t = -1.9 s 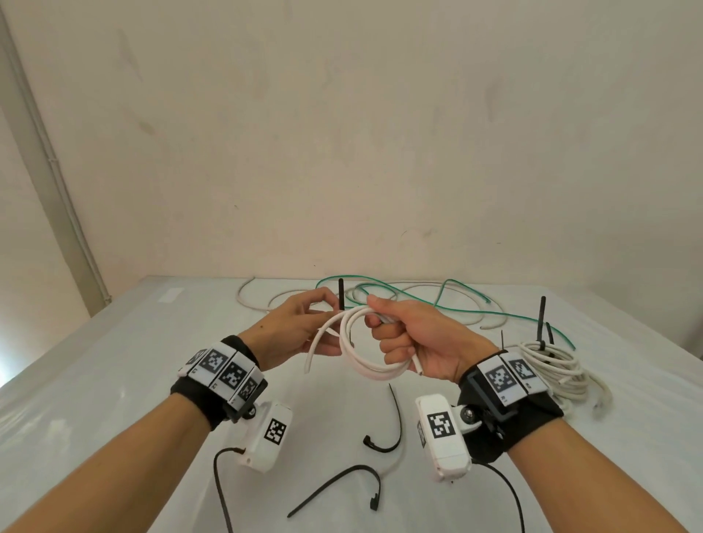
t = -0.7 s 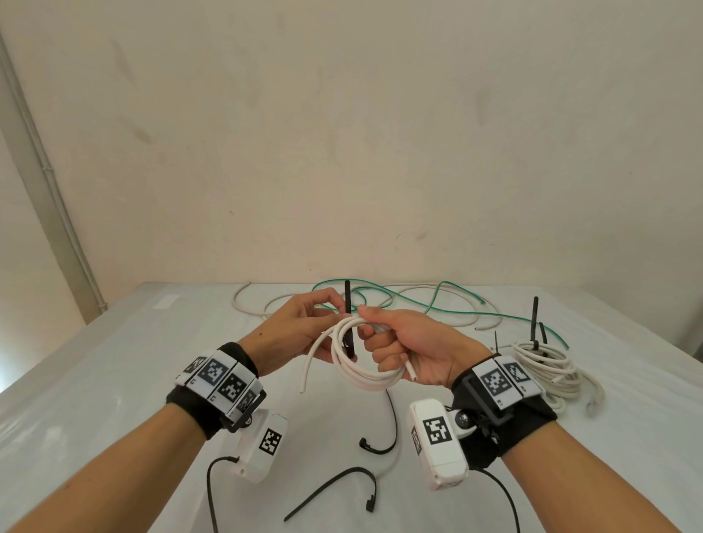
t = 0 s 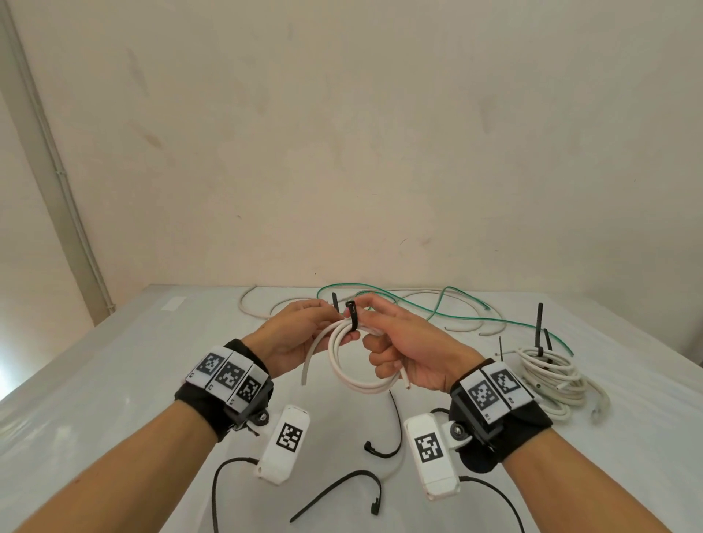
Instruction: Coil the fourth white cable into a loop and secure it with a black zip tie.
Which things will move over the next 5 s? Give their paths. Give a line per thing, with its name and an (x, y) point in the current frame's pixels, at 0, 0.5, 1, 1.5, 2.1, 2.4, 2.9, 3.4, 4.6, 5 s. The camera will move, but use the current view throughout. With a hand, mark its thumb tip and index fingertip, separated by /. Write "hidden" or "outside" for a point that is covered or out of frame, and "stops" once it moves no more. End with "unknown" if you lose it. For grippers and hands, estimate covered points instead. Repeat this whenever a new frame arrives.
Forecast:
coiled white cable: (362, 355) (367, 351) (369, 337) (367, 337) (368, 345) (369, 343) (364, 339) (360, 335) stops
black zip tie: (350, 311) (354, 305) (360, 296) (358, 295) (358, 305) (359, 306) (354, 313) (351, 276) (342, 287) (341, 290)
left hand: (341, 320)/(343, 316) (348, 317)/(351, 301) (348, 297)/(355, 298) (343, 292)/(351, 294) (346, 299)/(359, 293) (352, 294)/(361, 293) (350, 285)/(352, 290) (364, 291)/(359, 284) (344, 287)/(350, 281) (342, 291)/(346, 292)
right hand: (355, 306)/(351, 314) (361, 305)/(356, 317) (363, 292)/(356, 301) (361, 291)/(358, 304) (358, 299)/(356, 310) (356, 295)/(357, 306) (353, 297)/(348, 297) (357, 290)/(350, 294) (359, 291)/(348, 290) (373, 289)/(354, 295)

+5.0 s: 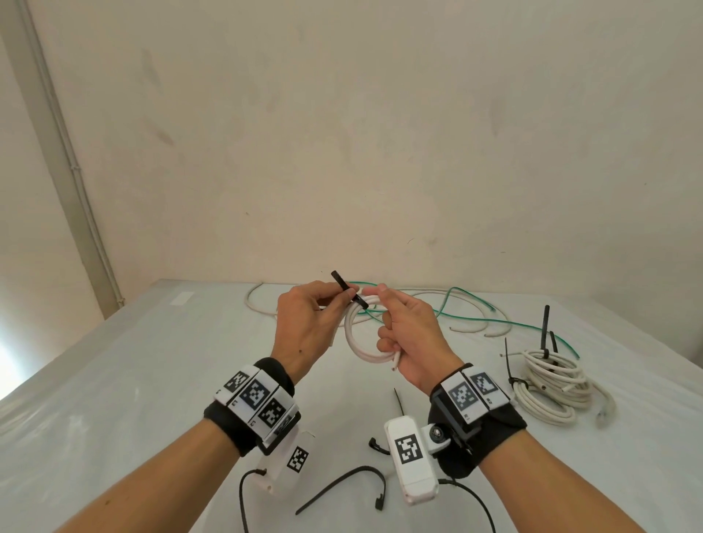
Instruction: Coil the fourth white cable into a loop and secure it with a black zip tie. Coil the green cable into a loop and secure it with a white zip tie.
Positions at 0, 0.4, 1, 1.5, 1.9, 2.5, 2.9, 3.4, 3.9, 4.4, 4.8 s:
coiled white cable: (371, 330) (364, 332) (370, 330) (372, 329) (370, 338) (379, 338) (381, 331) (392, 329) (490, 314) (554, 359) (554, 358)
black zip tie: (349, 289) (338, 291) (337, 295) (351, 299) (346, 306) (355, 302) (355, 288) (370, 286) (465, 274) (522, 326) (523, 324)
left hand: (350, 290)/(355, 290) (354, 299)/(357, 298) (346, 298)/(362, 301) (349, 293)/(354, 283) (345, 299)/(351, 293) (356, 292)/(362, 302) (377, 307)/(379, 300) (372, 308)/(378, 301) (425, 318)/(421, 329) (432, 330)/(436, 344) (409, 320)/(415, 333)
right hand: (380, 288)/(362, 294) (372, 292)/(354, 296) (380, 298)/(368, 297) (376, 292)/(372, 299) (376, 302)/(371, 305) (386, 301)/(378, 310) (392, 298)/(391, 305) (406, 327)/(403, 338) (509, 318)/(506, 321) (585, 361)/(588, 364) (516, 304)/(517, 310)

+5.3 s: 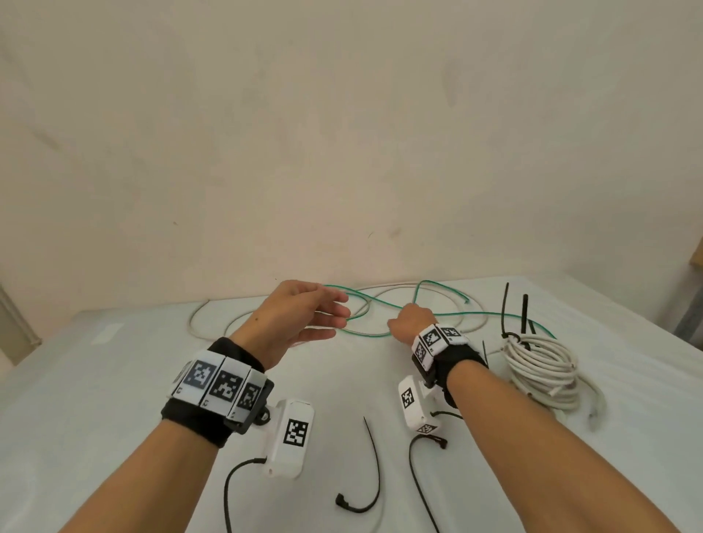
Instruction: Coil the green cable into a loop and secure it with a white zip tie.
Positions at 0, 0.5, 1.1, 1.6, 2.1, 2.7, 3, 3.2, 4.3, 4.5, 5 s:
green cable: (368, 315) (326, 283) (293, 318) (290, 314) (308, 322) (304, 341) (296, 340) (293, 340) (292, 336) (283, 328) (286, 318)
left hand: (334, 290)/(346, 302) (356, 316)/(360, 323) (277, 300)/(286, 290) (273, 294)/(281, 274) (287, 294)/(306, 293) (293, 298)/(311, 301) (292, 299)/(310, 304) (291, 293)/(313, 303) (279, 290)/(299, 286) (279, 296)/(309, 301) (279, 304)/(303, 301)
right hand: (395, 322)/(403, 325) (341, 280)/(340, 269) (319, 290)/(306, 294) (315, 301)/(299, 308) (327, 289)/(321, 297) (304, 305)/(308, 310) (307, 298)/(306, 290) (318, 284)/(322, 288) (307, 286)/(314, 302) (314, 281)/(318, 297) (319, 277)/(323, 293)

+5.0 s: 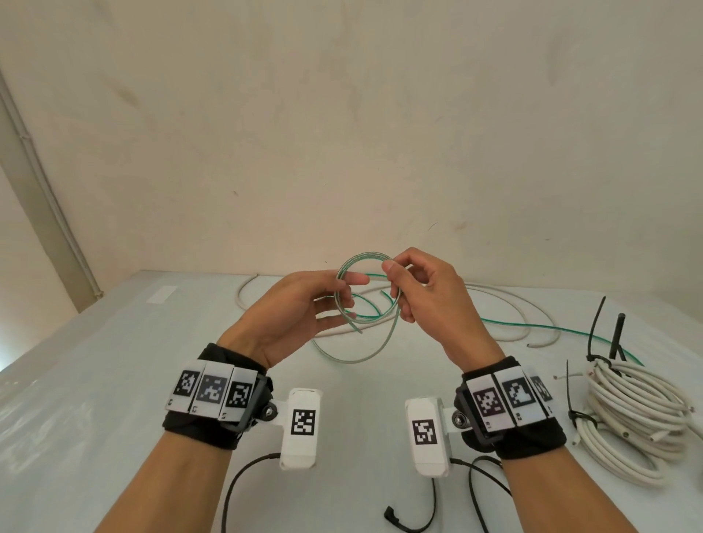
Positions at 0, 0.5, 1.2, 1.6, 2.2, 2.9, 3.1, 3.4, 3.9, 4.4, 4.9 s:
green cable: (365, 300) (362, 299) (365, 305) (366, 307) (361, 325) (365, 332) (365, 340) (365, 322) (365, 320) (364, 318) (362, 312)
left hand: (339, 286)/(365, 285) (336, 274)/(352, 272) (334, 280)/(349, 288) (322, 290)/(336, 290) (341, 286)/(351, 295) (350, 282)/(366, 270) (357, 283)/(377, 278) (343, 278)/(364, 286) (346, 290)/(366, 298) (350, 294)/(351, 309) (354, 304)/(354, 311)
right hand: (387, 261)/(389, 280) (385, 266)/(390, 283) (409, 253)/(407, 275) (401, 260)/(397, 285) (374, 276)/(363, 296) (374, 284)/(365, 312) (371, 281)/(364, 313) (379, 272)/(380, 304) (375, 274)/(385, 296) (375, 275)/(383, 295) (385, 263)/(390, 281)

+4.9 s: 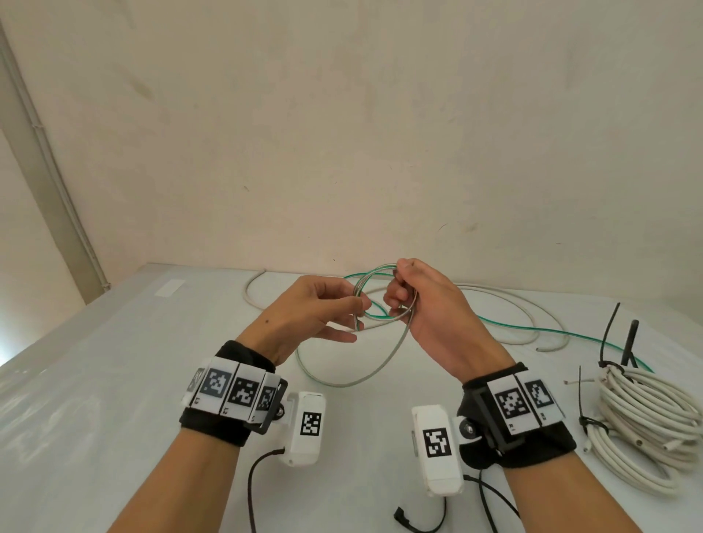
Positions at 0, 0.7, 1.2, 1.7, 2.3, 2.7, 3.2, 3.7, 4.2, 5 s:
green cable: (375, 311) (395, 277) (386, 295) (390, 314) (378, 313) (378, 314) (367, 304) (371, 321) (365, 314) (385, 298)
left hand: (367, 303)/(366, 310) (366, 299)/(374, 330) (362, 279)/(378, 287) (373, 297)/(380, 315) (370, 284)/(365, 309) (358, 286)/(368, 305) (338, 272)/(349, 292) (365, 283)/(381, 304) (356, 289)/(363, 304) (369, 284)/(366, 283)
right hand: (399, 262)/(405, 281) (421, 254)/(424, 271) (392, 276)/(391, 290) (383, 286)/(383, 292) (392, 290)/(380, 274) (389, 290)/(373, 277) (389, 283)/(365, 279) (378, 289)/(375, 266) (379, 294)/(383, 296) (393, 269)/(385, 279)

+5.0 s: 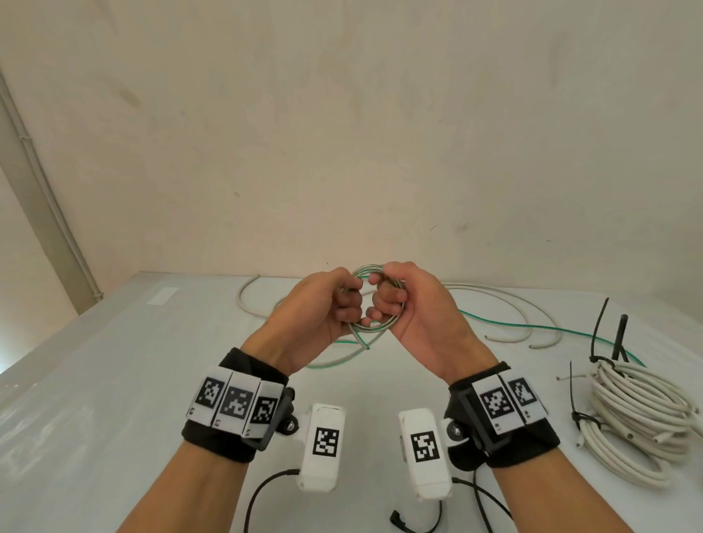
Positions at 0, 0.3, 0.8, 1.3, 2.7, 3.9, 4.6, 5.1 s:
green cable: (375, 300) (375, 294) (374, 289) (369, 301) (362, 293) (381, 273) (370, 285) (370, 314)
left hand: (359, 286)/(355, 285) (368, 282)/(363, 306) (338, 279)/(351, 270) (342, 278)/(364, 285) (370, 267)/(363, 286) (353, 281)/(355, 287) (342, 273)/(345, 281) (362, 282)/(355, 293)
right hand: (382, 271)/(374, 281) (400, 253)/(395, 276) (393, 256)/(392, 276) (380, 268)/(377, 292) (366, 284)/(355, 284) (406, 255)/(410, 270) (383, 272)/(377, 279) (371, 276)/(367, 290)

